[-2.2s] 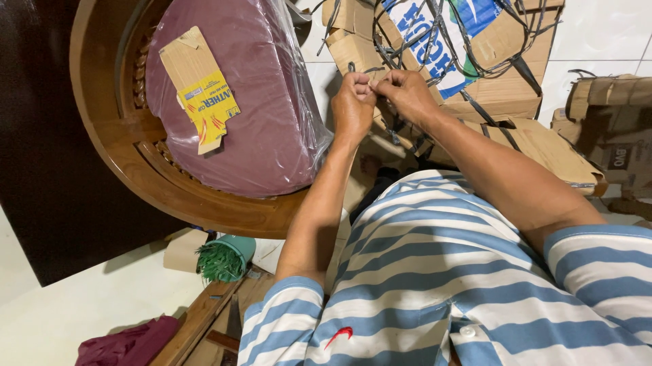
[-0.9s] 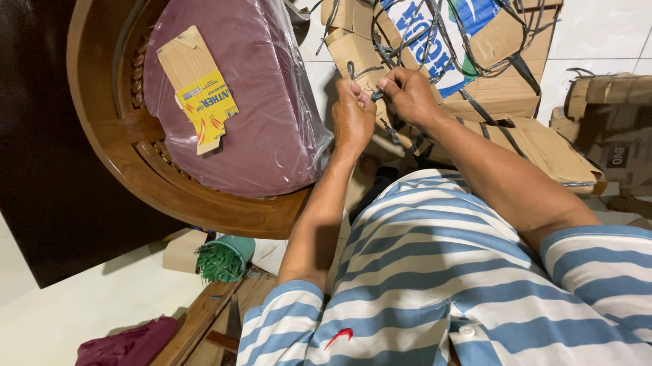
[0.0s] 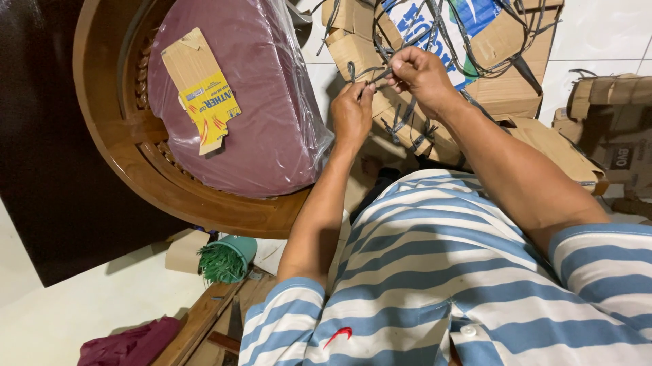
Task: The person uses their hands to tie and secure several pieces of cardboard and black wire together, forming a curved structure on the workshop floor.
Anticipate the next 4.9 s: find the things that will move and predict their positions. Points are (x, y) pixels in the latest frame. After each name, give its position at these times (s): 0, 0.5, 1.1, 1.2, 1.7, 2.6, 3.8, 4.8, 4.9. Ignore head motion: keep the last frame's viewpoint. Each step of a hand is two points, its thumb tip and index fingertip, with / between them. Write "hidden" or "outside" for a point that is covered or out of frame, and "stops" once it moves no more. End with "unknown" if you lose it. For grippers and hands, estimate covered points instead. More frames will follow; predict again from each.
black plastic tie string: (378, 79) (381, 85) (374, 80) (370, 87) (365, 95) (367, 107) (374, 99) (380, 93) (381, 95)
left hand: (370, 87)/(371, 83) (367, 90)/(369, 93) (367, 83)/(371, 98) (358, 83)/(364, 101) (360, 95)/(363, 109) (373, 113)/(374, 115) (371, 116)/(370, 120) (369, 101)/(372, 106) (364, 99)/(367, 105)
right hand: (392, 65)/(392, 68) (413, 54)/(413, 59) (391, 57)/(383, 52) (399, 66)/(391, 58) (366, 75)/(379, 81) (367, 100)/(378, 79) (376, 74)/(389, 77) (391, 84)/(395, 99) (392, 86)/(395, 102)

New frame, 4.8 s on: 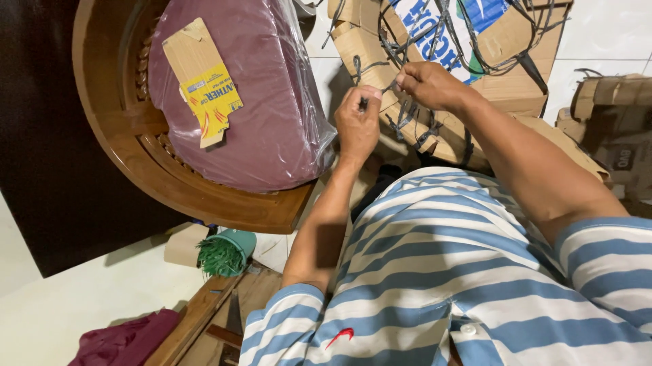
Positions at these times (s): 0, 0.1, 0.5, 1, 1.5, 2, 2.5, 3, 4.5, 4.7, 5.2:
left hand: (376, 97)/(378, 102) (370, 95)/(373, 101) (379, 93)/(379, 102) (351, 95)/(355, 102) (378, 103)/(377, 95) (385, 83)/(385, 94) (386, 77)/(388, 85) (387, 83)/(395, 76) (384, 75)/(388, 88) (386, 75)/(389, 88) (386, 76)/(385, 78)
right hand: (398, 80)/(401, 95) (399, 83)/(402, 99) (392, 78)/(398, 92) (389, 81)/(396, 94) (390, 85)/(391, 95) (391, 80)/(394, 90) (400, 74)/(407, 84) (393, 76)/(400, 80) (395, 65)/(408, 90) (394, 71)/(400, 84) (394, 73)/(398, 84)

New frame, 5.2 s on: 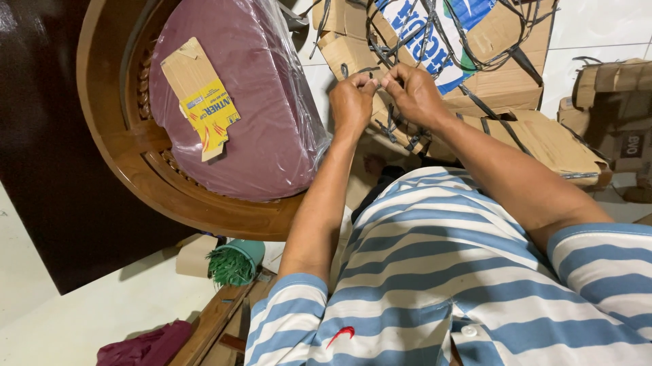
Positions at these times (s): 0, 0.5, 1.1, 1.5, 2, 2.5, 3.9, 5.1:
left hand: (376, 82)/(375, 85) (372, 80)/(372, 84) (364, 91)/(372, 84) (370, 93)/(374, 83) (368, 93)/(361, 75) (369, 96)/(361, 80) (357, 110)/(346, 99) (329, 175)/(329, 169)
right hand: (383, 79)/(388, 89) (374, 90)/(377, 87) (375, 91)/(374, 88) (374, 93)/(374, 90) (377, 84)/(377, 93) (376, 86)/(376, 93) (397, 80)/(391, 86) (461, 78)/(454, 82)

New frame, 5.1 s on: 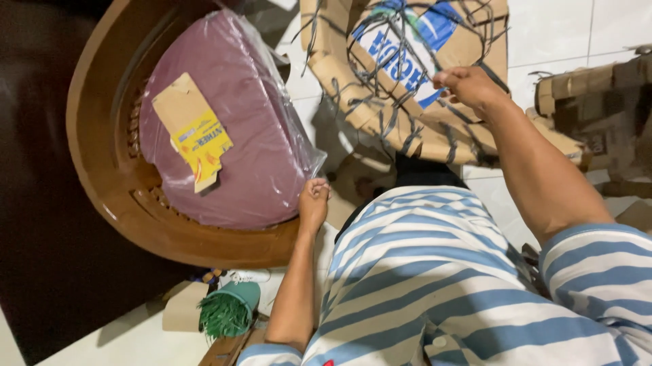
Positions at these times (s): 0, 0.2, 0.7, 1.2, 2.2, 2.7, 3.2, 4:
black plastic tie string: (416, 59) (416, 59) (416, 59) (426, 51) (392, 111) (397, 86) (412, 79) (394, 87)
left hand: (326, 186)/(325, 181) (333, 179)/(336, 176) (359, 188)/(359, 187) (352, 162)/(352, 161) (383, 80)/(378, 75) (326, 58)/(345, 57) (321, 60)/(324, 59) (303, 72)/(305, 72)
right hand: (441, 74)/(435, 80) (462, 66)/(457, 71) (443, 64)/(425, 51) (435, 45)/(430, 46) (410, 120)/(398, 116) (449, 98)/(446, 85) (493, 79)/(486, 81) (469, 57)/(465, 43)

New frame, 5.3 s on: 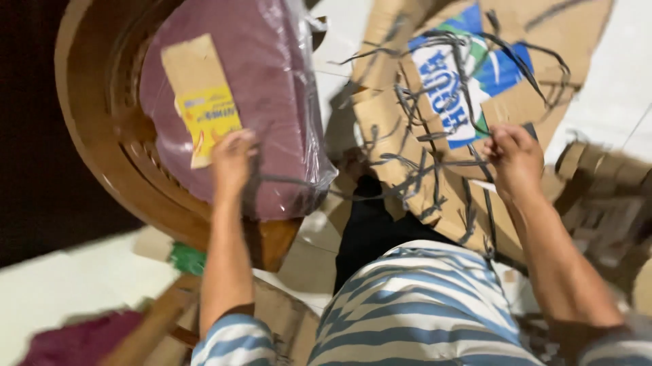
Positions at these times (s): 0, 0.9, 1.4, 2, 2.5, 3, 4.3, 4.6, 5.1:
black plastic tie string: (392, 185) (443, 168) (412, 113) (407, 87) (418, 99) (394, 133) (364, 127) (361, 129) (361, 138)
left hand: (249, 132)/(251, 130) (357, 116)/(366, 122) (392, 116)/(394, 117) (363, 111)/(371, 120) (313, 148)/(304, 164) (352, 143)/(357, 148) (367, 132)/(363, 146) (358, 119)/(364, 134) (354, 132)/(354, 125)
right hand: (496, 130)/(494, 132) (480, 130)/(481, 128) (412, 119)/(411, 117) (425, 78)/(420, 80) (514, 85)/(502, 92) (443, 130)/(439, 129) (380, 133)/(382, 129) (365, 141)/(363, 119) (374, 144)/(375, 149)

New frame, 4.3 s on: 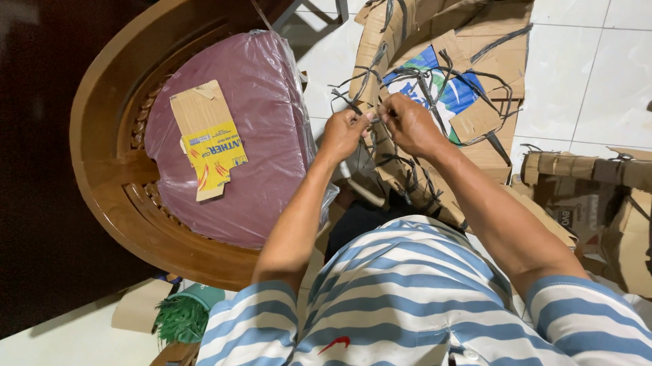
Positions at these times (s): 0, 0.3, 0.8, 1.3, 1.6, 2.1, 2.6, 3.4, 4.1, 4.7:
left hand: (371, 117)/(368, 132) (360, 110)/(367, 124) (361, 115)/(358, 113) (364, 134)/(365, 131) (351, 124)/(355, 136) (320, 128)/(324, 137) (342, 118)/(343, 112) (343, 105)/(349, 110) (370, 110)/(369, 119) (366, 108)/(368, 118)
right hand: (381, 118)/(382, 115) (369, 130)/(365, 108) (376, 134)/(377, 139) (370, 128)/(376, 132) (370, 122)/(378, 124) (388, 112)/(395, 116) (389, 112)/(393, 120) (389, 111)/(393, 119) (376, 94)/(375, 94) (399, 108)/(395, 99)

